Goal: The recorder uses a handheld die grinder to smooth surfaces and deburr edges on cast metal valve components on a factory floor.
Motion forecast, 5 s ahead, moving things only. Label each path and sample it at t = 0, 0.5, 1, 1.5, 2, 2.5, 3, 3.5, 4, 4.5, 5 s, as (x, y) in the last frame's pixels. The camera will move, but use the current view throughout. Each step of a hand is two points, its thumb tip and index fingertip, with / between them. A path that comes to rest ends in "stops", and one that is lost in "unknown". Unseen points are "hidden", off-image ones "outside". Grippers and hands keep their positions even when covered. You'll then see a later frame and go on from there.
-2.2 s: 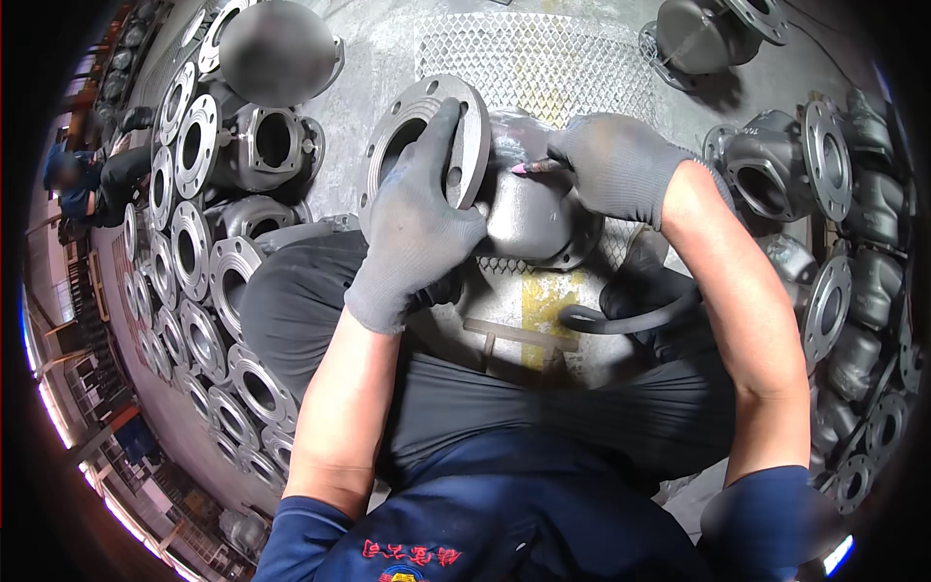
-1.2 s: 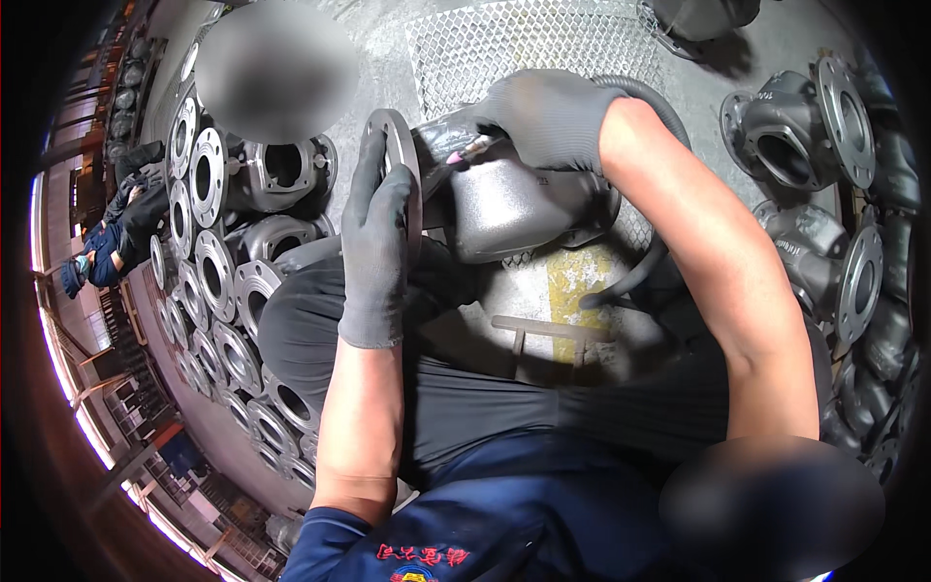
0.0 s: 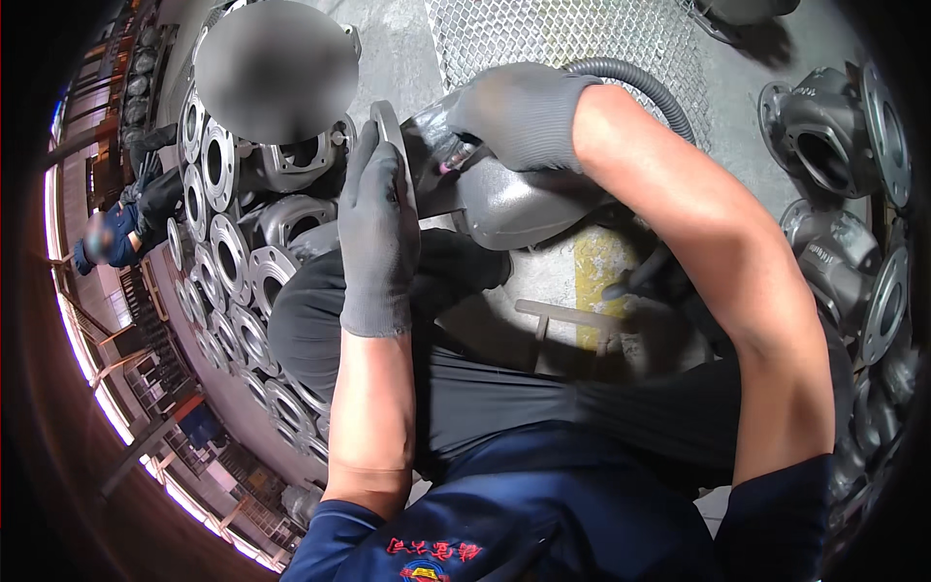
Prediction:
flanged cast metal valve body: (487, 182) (473, 189) (474, 189) (476, 198) (490, 177) (494, 169) (500, 166) (515, 149) (536, 158) (521, 151) (506, 146)
pink-tipped die grinder with hose: (465, 150) (442, 163) (455, 166) (448, 177) (470, 146) (494, 127) (500, 121) (625, 64) (676, 203) (651, 154) (653, 144)
left hand: (382, 156)/(391, 134) (370, 172)/(383, 150) (368, 167)/(367, 147) (372, 165)/(371, 142) (378, 157)/(378, 137) (390, 150)/(384, 122) (423, 163)/(386, 115) (425, 126)/(392, 102) (427, 160)/(399, 134) (452, 196)/(409, 144) (461, 195)/(415, 133)
right hand: (502, 133)/(489, 134) (459, 141)/(458, 141) (473, 147)/(469, 151) (471, 158)/(463, 158) (493, 126)/(479, 120) (505, 111)/(502, 103) (535, 106)/(515, 101) (641, 73)/(630, 59) (687, 212)/(675, 190) (656, 166)/(657, 169) (671, 157)/(657, 151)

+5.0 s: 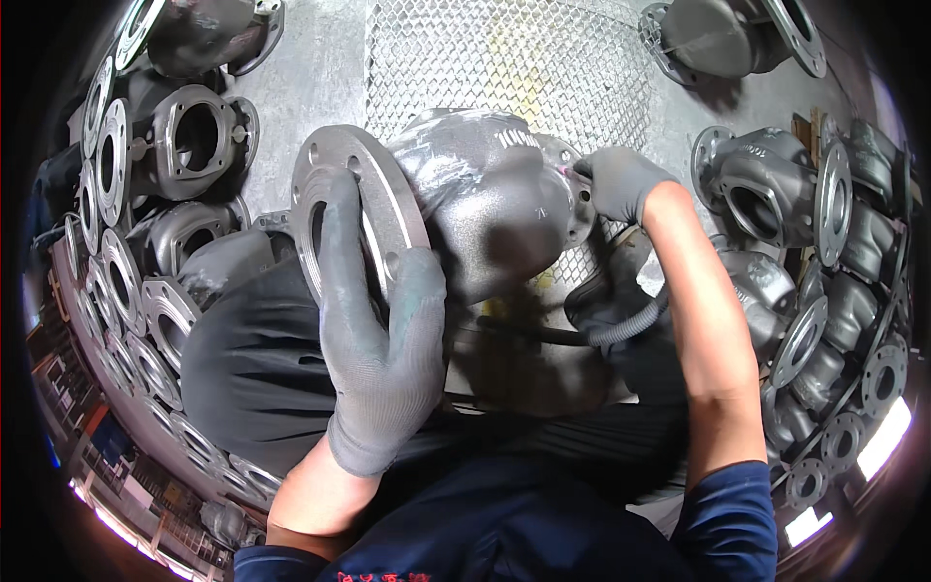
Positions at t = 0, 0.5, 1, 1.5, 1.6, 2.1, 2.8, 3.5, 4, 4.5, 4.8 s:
flanged cast metal valve body: (458, 204) (467, 207) (474, 181) (475, 185) (473, 182) (478, 184) (468, 181) (476, 185) (474, 179) (443, 230) (441, 231)
pink-tipped die grinder with hose: (585, 178) (596, 196) (586, 235) (555, 208) (553, 204) (550, 198) (566, 171) (600, 179) (620, 251) (515, 292) (487, 276)
left hand: (398, 260)/(344, 170) (390, 248)/(337, 170) (337, 119)/(326, 100) (343, 140)/(313, 113) (331, 147)/(310, 116) (338, 160)/(312, 112) (319, 166)/(313, 116) (345, 147)/(343, 110) (412, 276)/(377, 201) (412, 257)/(348, 227) (424, 255)/(360, 229)
right hand: (604, 195)/(586, 184) (612, 207)/(589, 198) (589, 249)/(587, 217) (555, 217)/(553, 195) (552, 212)/(549, 197) (547, 209)/(549, 176) (572, 189)/(561, 165) (605, 198)/(593, 159) (610, 258)/(614, 225) (526, 318)/(521, 267) (494, 300)/(488, 249)

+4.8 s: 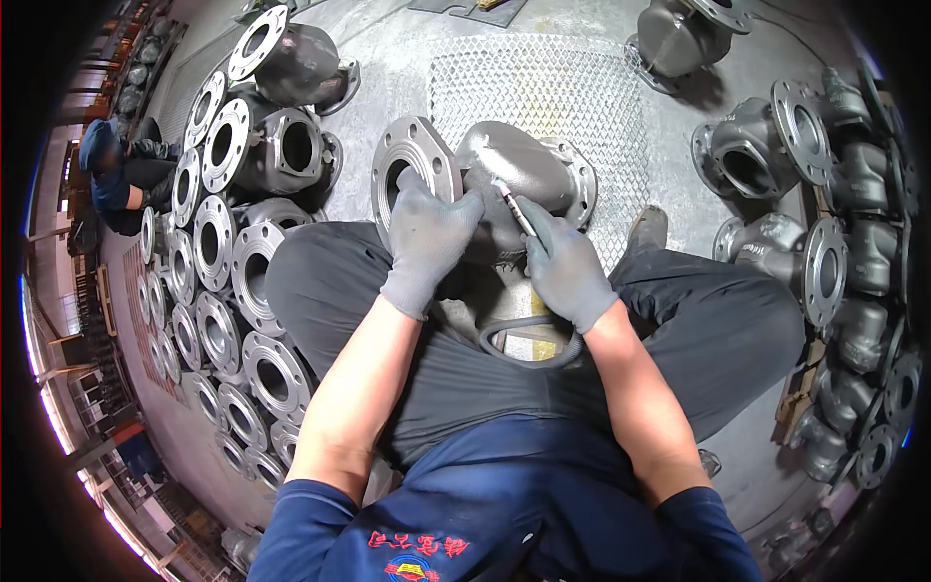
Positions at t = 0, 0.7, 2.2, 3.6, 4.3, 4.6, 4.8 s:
pink-tipped die grinder with hose: (524, 221) (526, 214) (582, 196) (557, 147) (567, 156) stops
left hand: (476, 201)/(431, 189) (480, 192)/(464, 180) (400, 140)/(397, 149) (395, 166)/(391, 167) (400, 163)/(397, 162) (399, 166)/(397, 163) (403, 158)/(398, 158)
right hand: (530, 240)/(522, 201) (530, 229)/(517, 191) (585, 203)/(582, 183) (569, 149)/(565, 152) (574, 165)/(570, 166) (574, 171)/(556, 165) (580, 172)/(566, 144)

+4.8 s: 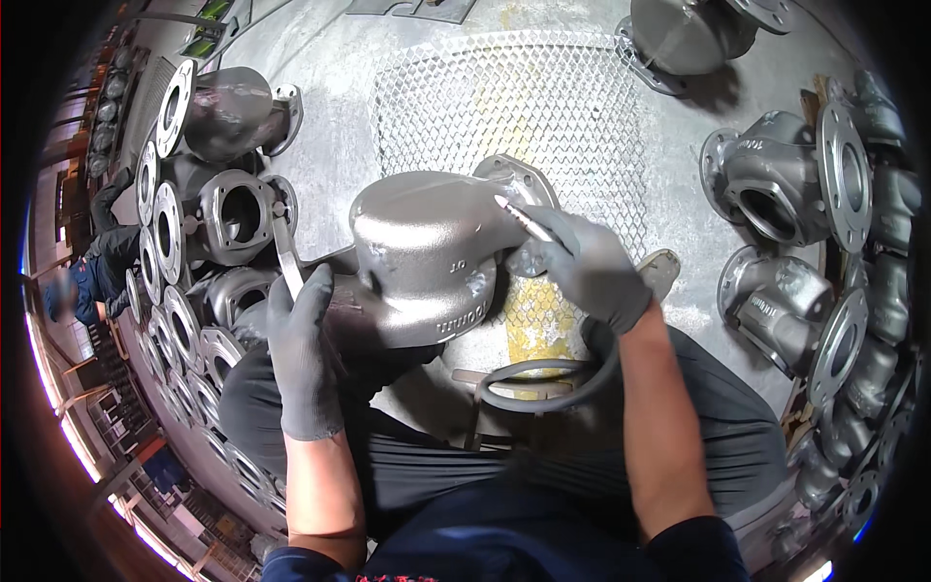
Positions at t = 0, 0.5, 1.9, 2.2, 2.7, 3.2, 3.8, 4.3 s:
flanged cast metal valve body: (419, 262) (416, 261) (416, 252) (416, 254) (417, 257) (414, 249) (422, 221) (422, 207)
pink-tipped die grinder with hose: (534, 228) (509, 248) (506, 257) (509, 265) (511, 275) (514, 268) (588, 247) (563, 249)
left hand: (319, 272)/(320, 259) (314, 267)/(315, 252) (307, 226)/(313, 222) (306, 231)/(307, 217) (312, 233)/(311, 220) (304, 228)/(310, 224) (305, 149)/(303, 162) (324, 171)/(310, 149)
right hand: (546, 245)/(527, 207) (524, 264)/(510, 230) (516, 260)/(503, 248) (527, 273)/(510, 258) (535, 283)/(513, 265) (536, 276)/(515, 256) (588, 262)/(585, 235) (565, 258)/(558, 233)

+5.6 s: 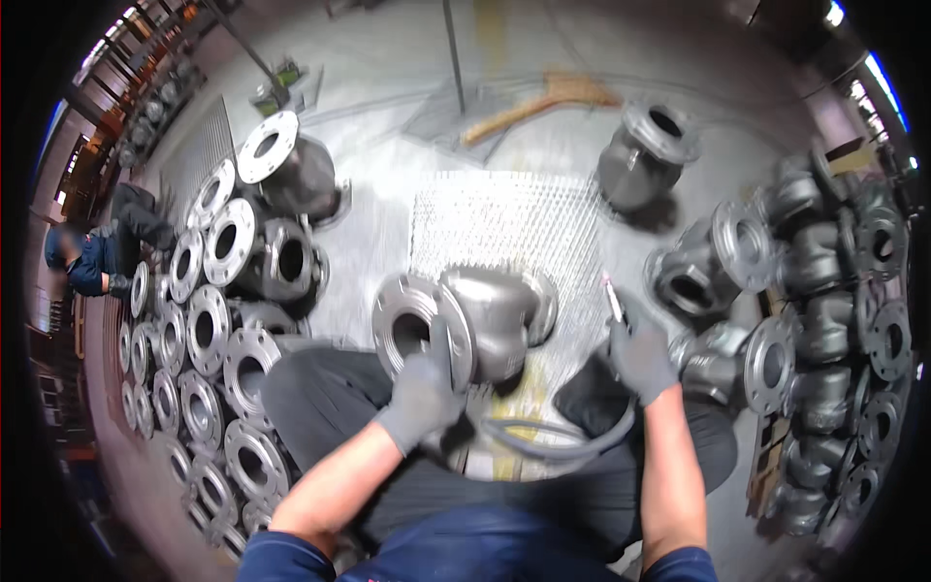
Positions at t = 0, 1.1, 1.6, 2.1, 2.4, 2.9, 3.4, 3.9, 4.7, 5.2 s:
flanged cast metal valve body: (468, 323) (498, 302) (525, 266) (522, 270) (519, 273) (461, 332) (456, 338) (434, 347) (548, 347) (578, 309)
pink-tipped die grinder with hose: (617, 308) (670, 303) (675, 318) (656, 325) (641, 320) (596, 305) (543, 309) (502, 316) (667, 350) (675, 341)
left hand: (456, 389)/(431, 315) (548, 245)/(538, 233) (535, 328)/(507, 288) (514, 326)/(510, 322) (508, 330)/(505, 328) (429, 330)/(425, 330) (463, 355)/(435, 330) (467, 357)/(449, 338) (579, 314)/(565, 312) (596, 246)/(576, 255)
right hand: (616, 323)/(615, 295) (665, 338)/(676, 290) (666, 347)/(674, 301) (651, 349)/(657, 310) (643, 346)/(647, 297) (596, 330)/(597, 291) (541, 326)/(542, 295) (486, 343)/(495, 315) (652, 352)/(649, 352) (679, 365)/(676, 322)

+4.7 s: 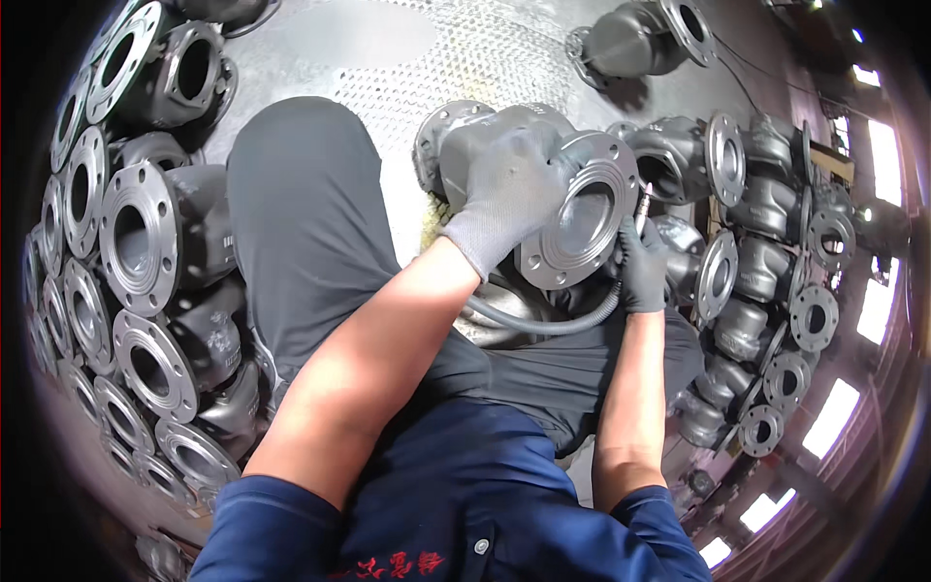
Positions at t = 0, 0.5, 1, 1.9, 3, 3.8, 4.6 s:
flanged cast metal valve body: (531, 182) (565, 147) (566, 130) (577, 139) stops
pink-tipped die grinder with hose: (640, 221) (664, 216) (621, 147) (597, 151) (612, 162) (612, 161) (609, 151)
left hand: (584, 152)/(556, 146) (610, 87)/(573, 89) (569, 55)/(538, 75) (594, 72)/(557, 87) stops
right hand: (625, 218)/(618, 217) (664, 241)/(668, 197) (643, 167)/(633, 158) (616, 166)/(607, 164) (636, 184)/(629, 182) (646, 181)/(630, 177) (640, 175)/(630, 173)

